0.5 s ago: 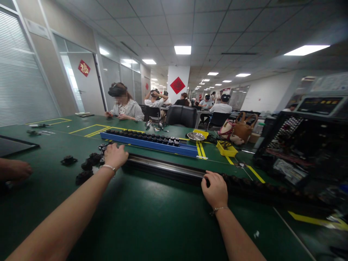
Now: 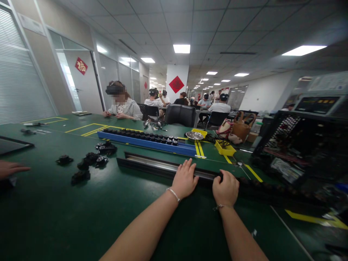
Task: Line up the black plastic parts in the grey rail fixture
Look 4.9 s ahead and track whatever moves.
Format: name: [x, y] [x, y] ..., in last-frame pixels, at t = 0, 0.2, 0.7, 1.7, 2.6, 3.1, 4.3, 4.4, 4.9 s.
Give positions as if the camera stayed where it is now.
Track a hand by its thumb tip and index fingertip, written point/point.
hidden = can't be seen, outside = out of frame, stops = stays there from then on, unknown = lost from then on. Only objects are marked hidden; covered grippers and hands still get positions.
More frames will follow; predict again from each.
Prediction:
black plastic part: [221, 176] [220, 176] [219, 176] [215, 176] [206, 174] [203, 173] [201, 172] stops
left hand: [198, 177]/[196, 165] [201, 182]/[198, 171] [201, 183]/[200, 172] [200, 184]/[200, 173] [205, 193]/[212, 177] [208, 189]/[212, 172] [205, 189]/[206, 175] stops
right hand: [219, 177]/[220, 170] [220, 177]/[219, 170] [219, 177]/[218, 169] [215, 176]/[213, 170] [212, 174]/[209, 170] [210, 175]/[207, 169] [211, 177]/[210, 171] [212, 177]/[210, 170] [208, 176]/[206, 170]

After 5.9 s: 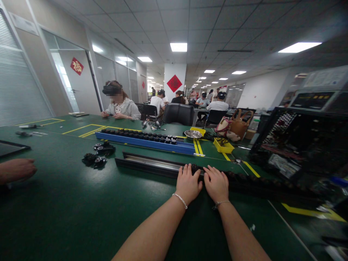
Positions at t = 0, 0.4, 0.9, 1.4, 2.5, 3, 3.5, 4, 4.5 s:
black plastic part: [195, 169] [194, 169] [192, 169] [190, 167] [185, 166] [184, 166] [181, 166] [180, 165] [178, 164]
left hand: [202, 182]/[200, 170] [200, 182]/[199, 169] [200, 180]/[197, 169] [199, 178]/[195, 168] [191, 173]/[190, 167] [190, 173]/[189, 167] [188, 172]/[187, 167] [186, 172]/[185, 166] [184, 171]/[184, 166]
right hand: [206, 174]/[203, 169] [204, 174]/[201, 170] [202, 175]/[201, 172] [202, 174]/[201, 173] [202, 174]/[202, 176] stops

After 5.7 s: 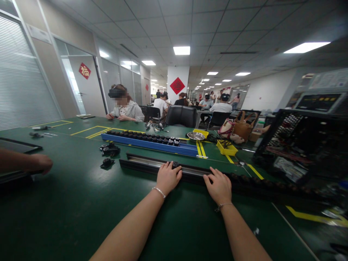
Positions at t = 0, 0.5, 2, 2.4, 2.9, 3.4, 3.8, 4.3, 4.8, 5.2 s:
black plastic part: [176, 165] [173, 164] [167, 163] [164, 162] [163, 162] [161, 161] [159, 161] stops
left hand: [181, 171]/[181, 167] [178, 171]/[179, 167] [171, 169]/[172, 165] [168, 167]/[170, 165] [166, 167]/[168, 164] [165, 166]/[166, 164] [162, 166]/[164, 164] stops

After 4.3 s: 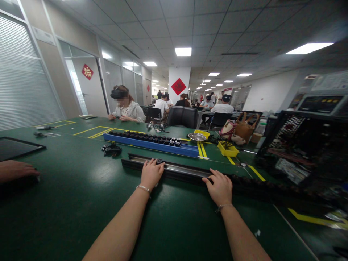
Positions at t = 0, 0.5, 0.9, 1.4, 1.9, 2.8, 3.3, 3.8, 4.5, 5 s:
black plastic part: [159, 161] [159, 161] [159, 161] [157, 161] [153, 161] [154, 161] [154, 161] [152, 161] [149, 160] [146, 159]
left hand: [163, 166]/[164, 164] [163, 166]/[165, 164] [163, 166]/[165, 164] [161, 165]/[163, 164] [157, 166]/[159, 163] [157, 168]/[160, 163] [158, 168]/[160, 163] [157, 167]/[159, 162] [153, 165]/[155, 162] [151, 164]/[152, 161]

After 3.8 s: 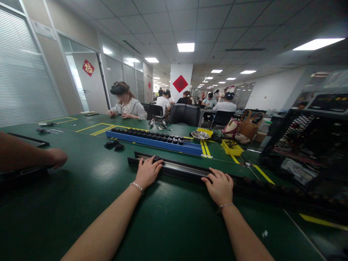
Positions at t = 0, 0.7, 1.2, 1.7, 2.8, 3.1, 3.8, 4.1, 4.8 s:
black plastic part: [156, 159] [153, 158] [150, 157] [147, 157] [140, 155] [138, 155] [133, 154] [131, 153] [118, 156]
left hand: [161, 165]/[162, 161] [157, 163]/[159, 160] [155, 162]/[156, 159] [151, 161]/[153, 158] [144, 159]/[145, 156] [142, 159]/[144, 156] [136, 156]/[139, 154] [133, 153]/[136, 154] unknown

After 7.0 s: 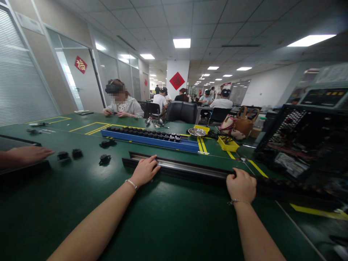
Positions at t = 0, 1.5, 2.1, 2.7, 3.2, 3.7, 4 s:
black plastic part: [234, 174] [218, 172] [217, 171] [213, 171] [209, 171] [203, 170] [200, 169]
left hand: [160, 167]/[158, 167] [159, 167]/[160, 160] [159, 167]/[161, 161] [160, 167]/[161, 163] [160, 167]/[162, 163] [160, 167]/[162, 162] [164, 170]/[166, 163]
right hand: [233, 175]/[233, 169] [216, 171]/[217, 165] [215, 171]/[215, 165] [212, 171]/[211, 165] [208, 171]/[207, 165] [204, 172]/[201, 164] [201, 172]/[199, 163]

